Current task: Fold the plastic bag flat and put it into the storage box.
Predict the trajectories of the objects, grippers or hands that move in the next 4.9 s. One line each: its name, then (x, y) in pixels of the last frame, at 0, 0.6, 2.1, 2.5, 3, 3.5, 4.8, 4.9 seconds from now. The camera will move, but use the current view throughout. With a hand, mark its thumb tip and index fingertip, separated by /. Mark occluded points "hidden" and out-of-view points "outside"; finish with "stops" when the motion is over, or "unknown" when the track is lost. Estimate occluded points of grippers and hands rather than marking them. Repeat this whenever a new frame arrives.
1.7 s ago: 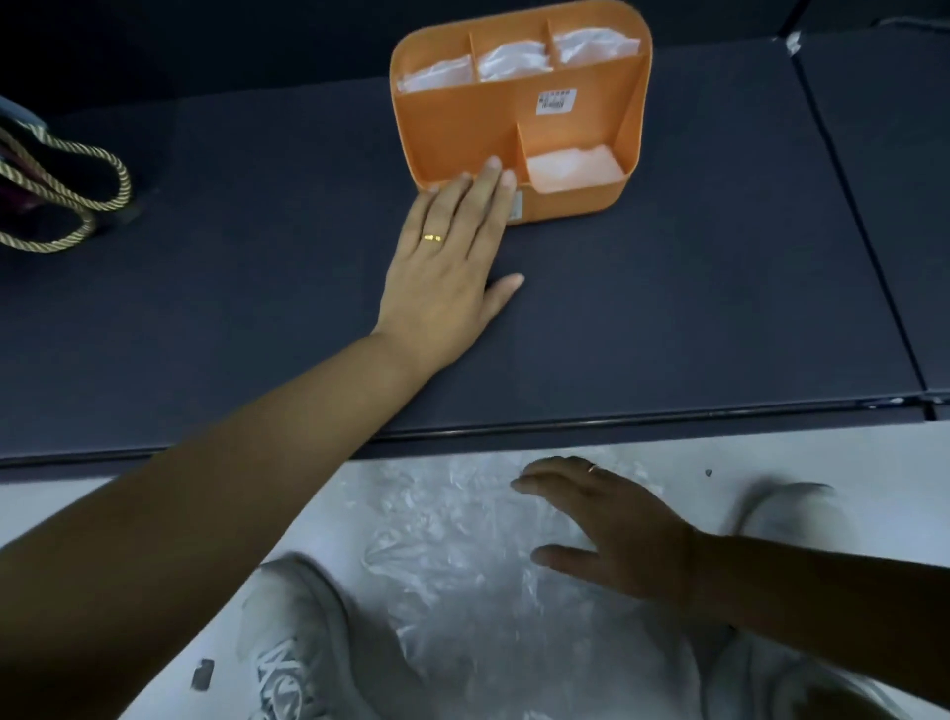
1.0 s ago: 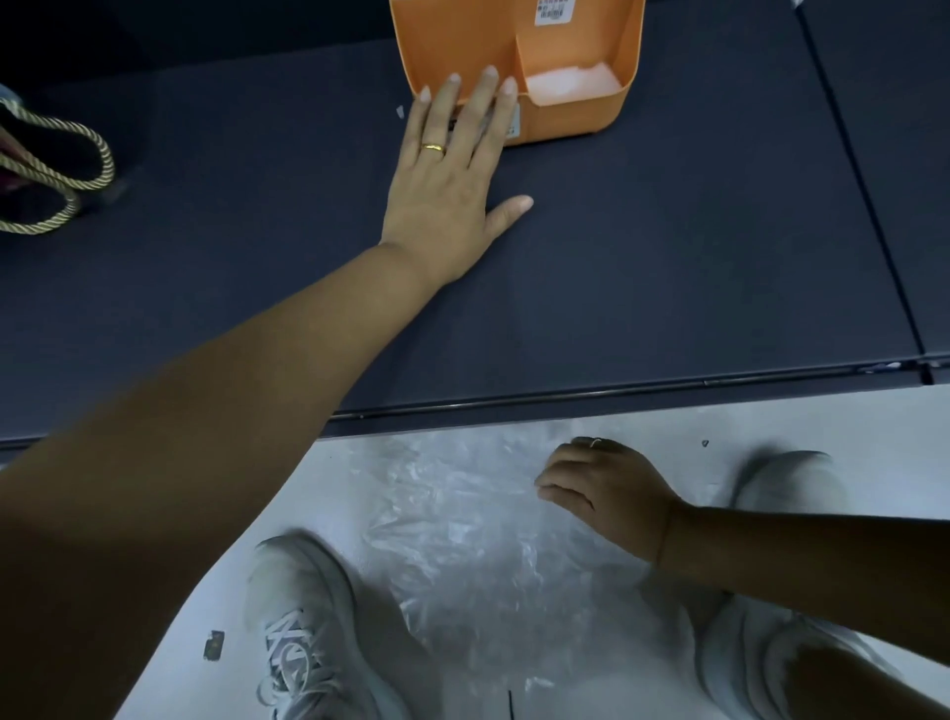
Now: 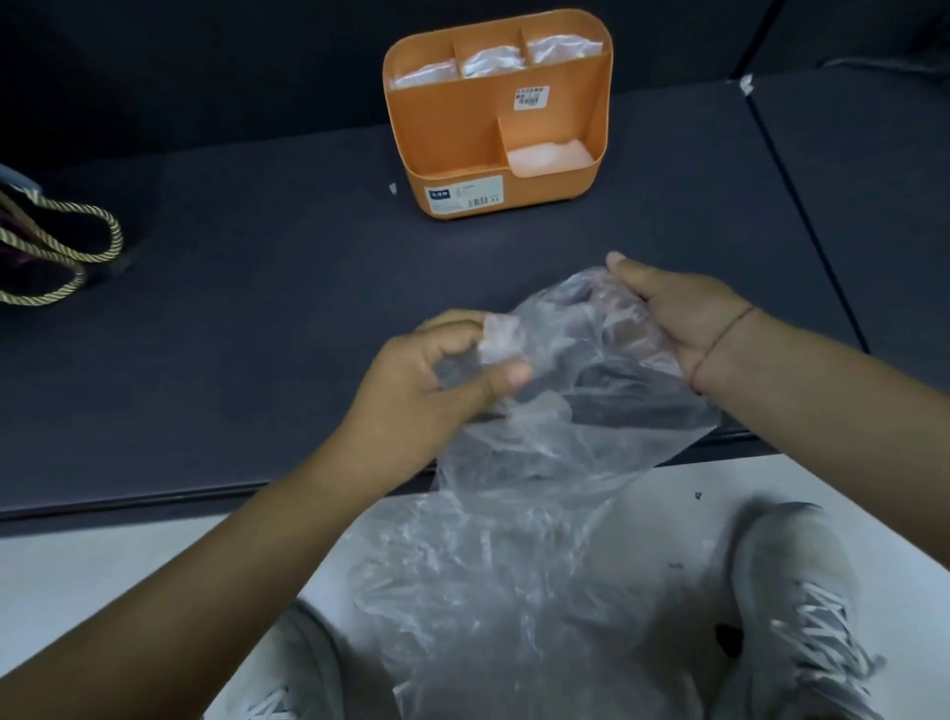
clear plastic bag: (576, 386) (485, 357) (562, 380) (536, 371) (439, 307) (415, 297) (456, 271) (451, 259)
left hand: (532, 368)/(526, 355) (451, 314)/(437, 369) (478, 295)/(461, 234) (452, 246)/(463, 279) (331, 291)/(353, 297) (306, 285)/(327, 288) (312, 267)/(337, 280) (290, 261)/(332, 281)
right hand: (592, 250)/(579, 285) (464, 344)/(511, 312) (609, 233)/(608, 247) (523, 310)/(527, 316) (625, 199)/(584, 179) (501, 266)/(515, 258) (704, 152)/(713, 149) (654, 203)/(651, 200)

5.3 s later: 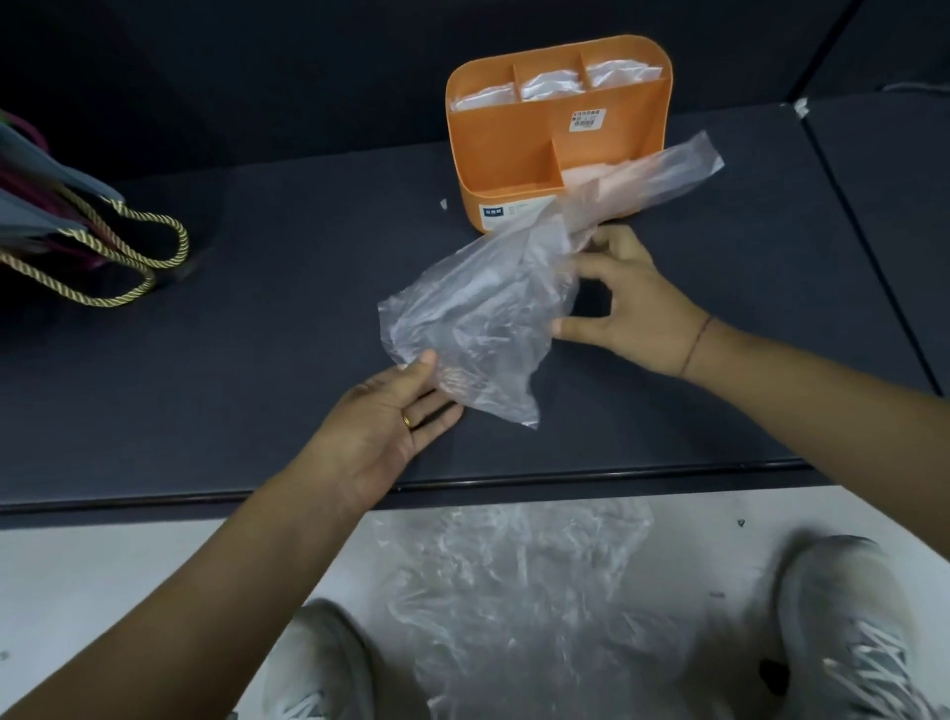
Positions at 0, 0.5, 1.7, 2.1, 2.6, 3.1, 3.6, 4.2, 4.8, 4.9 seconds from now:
clear plastic bag: (505, 297) (533, 301) (513, 333) (508, 331) (522, 312) (528, 318) (532, 329) (527, 341) (525, 354) (520, 351)
left hand: (438, 351)/(451, 357) (387, 282)/(400, 310) (368, 393)/(368, 382) (623, 344)/(606, 312) (609, 363)/(604, 369) (561, 374)/(564, 357) (500, 391)/(423, 323) (511, 424)/(454, 351) (506, 466)/(461, 381) (495, 399)/(444, 320)
right hand: (541, 330)/(535, 288) (663, 273)/(680, 313) (736, 364)/(694, 335) (703, 400)/(665, 371) (663, 338)/(705, 343) (724, 283)/(677, 289) (760, 319)/(771, 327) (700, 338)/(699, 303) (566, 380)/(595, 312) (545, 364)/(570, 283)

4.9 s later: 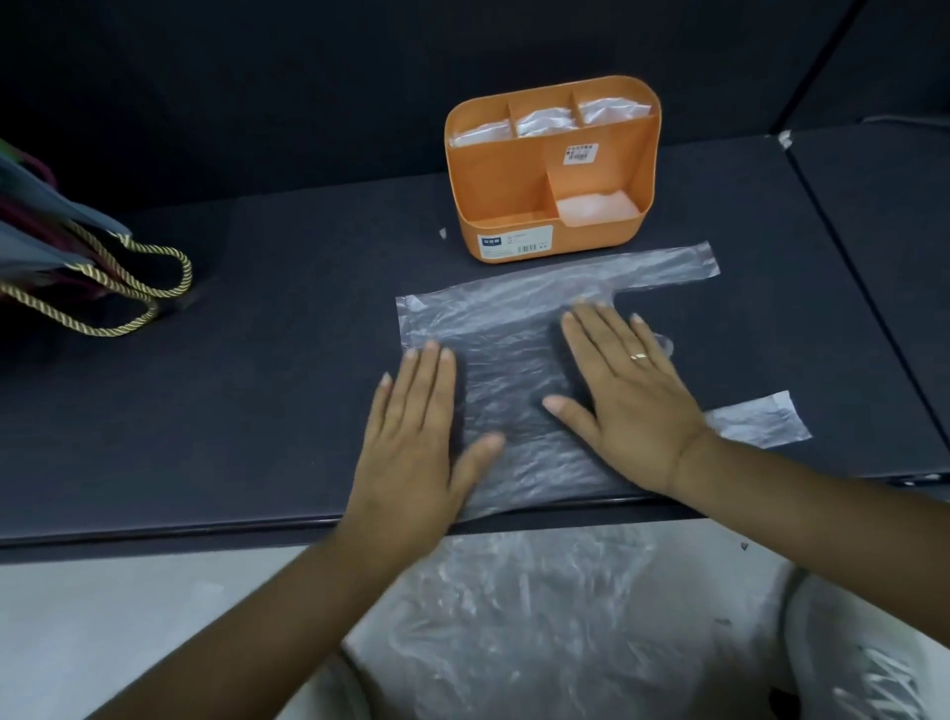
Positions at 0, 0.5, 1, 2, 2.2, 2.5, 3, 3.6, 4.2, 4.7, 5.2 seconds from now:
clear plastic bag: (520, 379) (537, 384) (533, 380) (527, 396) (531, 386) (531, 366) (521, 355) (506, 349) (531, 356) (537, 354) (537, 366)
left hand: (496, 427)/(444, 348) (469, 352)/(425, 286) (534, 523)/(503, 417) (432, 495)/(454, 487) (416, 451)/(426, 444) (399, 359)/(409, 364) (400, 316)/(379, 308) (483, 383)/(455, 313) (522, 428)/(490, 337) (515, 398)/(520, 370) (466, 414)/(476, 402)
right hand: (545, 392)/(567, 311) (595, 318)/(624, 253) (578, 478)/(581, 386) (687, 473)/(687, 466) (723, 442)/(729, 454) (726, 321)/(724, 335) (695, 280)/(717, 276) (500, 388)/(503, 312) (601, 421)/(597, 390) (613, 379)/(618, 382) (593, 387)/(579, 382)

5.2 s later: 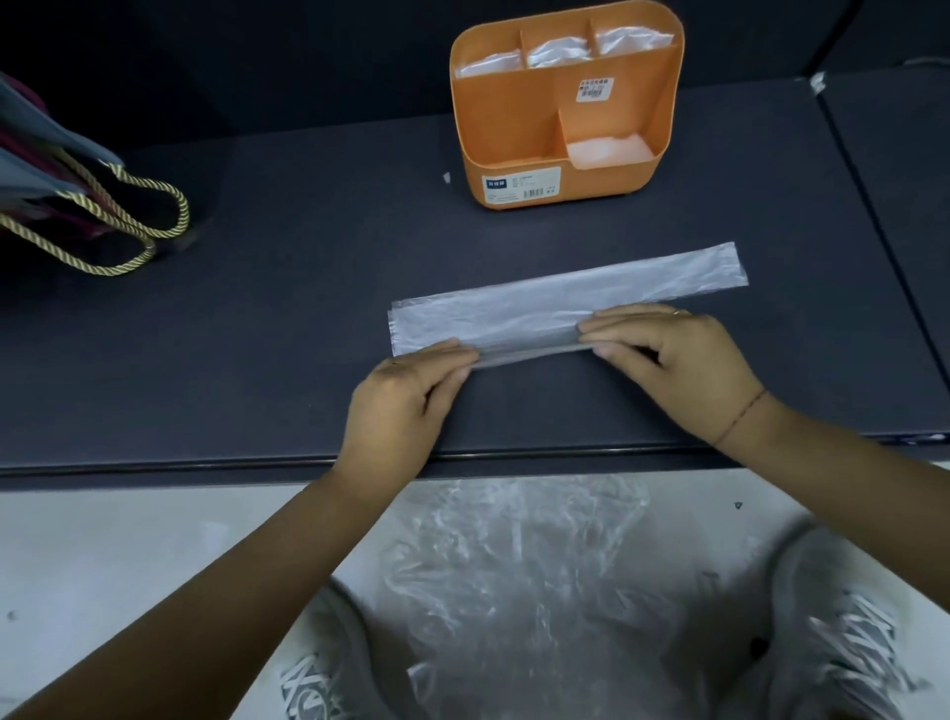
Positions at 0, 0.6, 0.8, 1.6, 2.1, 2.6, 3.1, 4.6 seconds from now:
clear plastic bag: (537, 315) (536, 305) (535, 305) (553, 298) (559, 296) (566, 307) (577, 354) (531, 338)
left hand: (463, 361)/(474, 350) (407, 298)/(411, 315) (401, 301)/(393, 293) (500, 366)/(471, 294) (500, 365)/(471, 295) (481, 363)/(472, 292) (716, 490)/(689, 337) (473, 282)/(474, 289)
right hand: (594, 337)/(580, 333) (593, 270)/(608, 287) (596, 271)/(613, 263) (651, 326)/(678, 244) (707, 259)/(724, 258) (707, 282)/(713, 257) (761, 434)/(709, 399) (593, 351)/(611, 334)

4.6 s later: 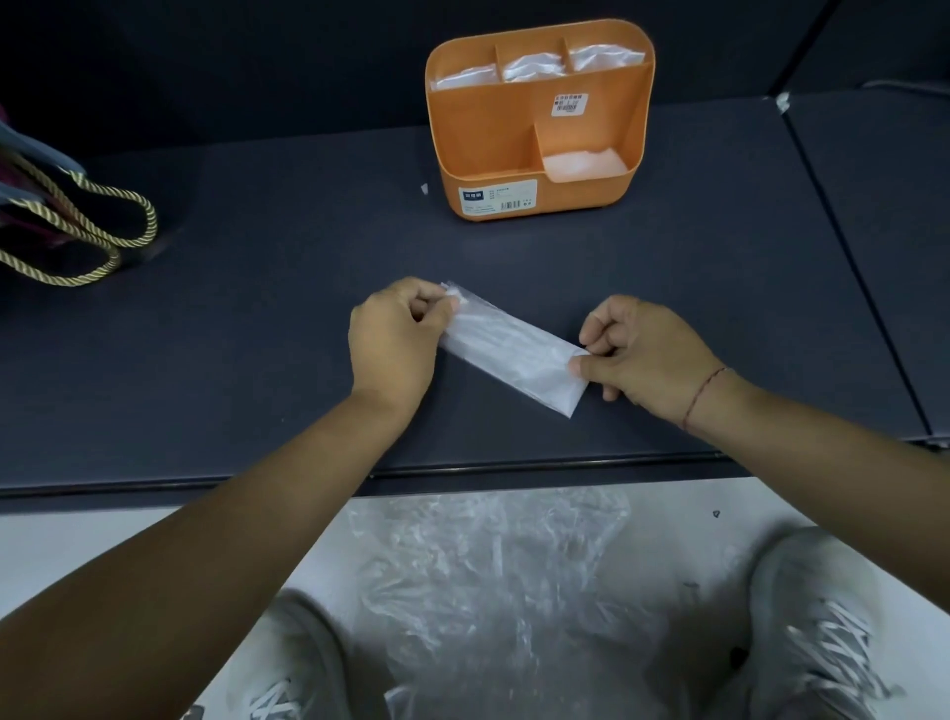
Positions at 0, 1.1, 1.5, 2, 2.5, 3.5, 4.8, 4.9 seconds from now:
clear plastic bag: (509, 349) (510, 344) (506, 355) (508, 364) (503, 366) (500, 349) (543, 366) (533, 360)
left hand: (450, 293)/(451, 299) (537, 399)/(508, 342) (504, 376)/(450, 300) (539, 431)/(531, 380) (528, 425)/(538, 388) (488, 364)/(477, 319) (525, 378)/(536, 365) (516, 368)/(529, 362)
right hand: (571, 362)/(588, 345) (606, 330)/(609, 329) (569, 371)/(588, 379) (561, 396)/(577, 406) (554, 422)/(517, 377) (533, 338)/(541, 354) (558, 339)/(530, 297) (565, 330)/(535, 314)

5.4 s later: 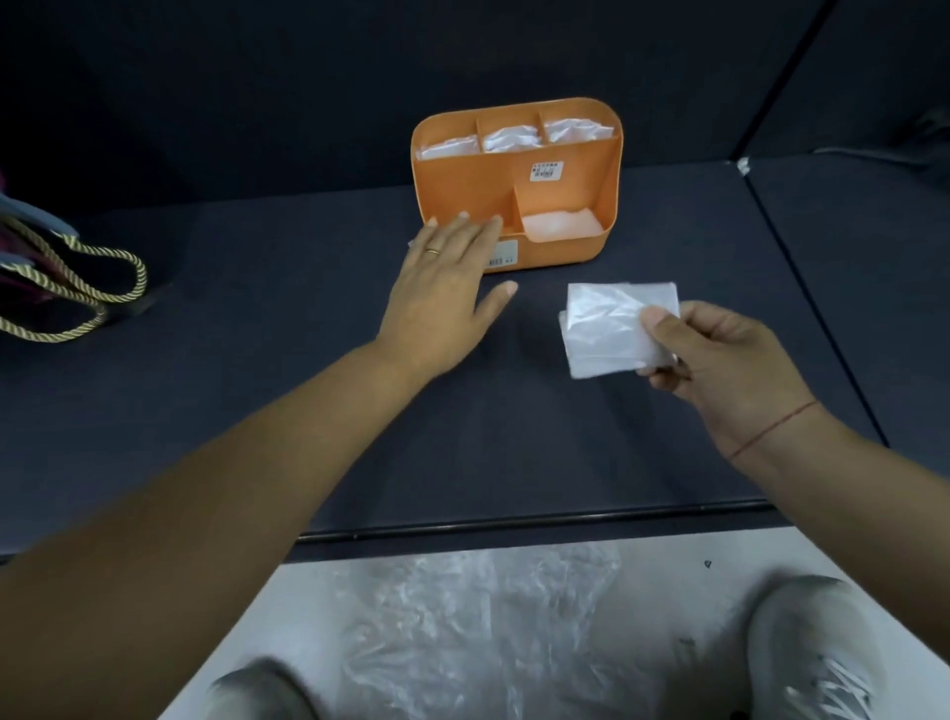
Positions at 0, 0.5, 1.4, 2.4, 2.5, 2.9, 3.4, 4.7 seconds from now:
orange storage box: (518, 184) (507, 282) (514, 321) (517, 310) (522, 291) (530, 229) (524, 196) (524, 196)
clear plastic bag: (617, 328) (599, 308) (573, 337) (575, 232) stops
clear plastic bag: hidden hidden hidden hidden hidden outside outside (560, 439)
left hand: (508, 276)/(489, 216) (529, 428)/(505, 353) (506, 388)/(408, 290) (515, 465)/(505, 384) (502, 421)/(498, 350) (501, 335)/(504, 250) (506, 310)/(505, 223) (432, 404)/(440, 399)
right hand: (644, 308)/(632, 320) (625, 285)/(617, 301) (577, 338)/(591, 341) (625, 406)/(621, 394) (588, 522)/(580, 520) (544, 719)/(480, 634) outside (648, 334)/(654, 359)

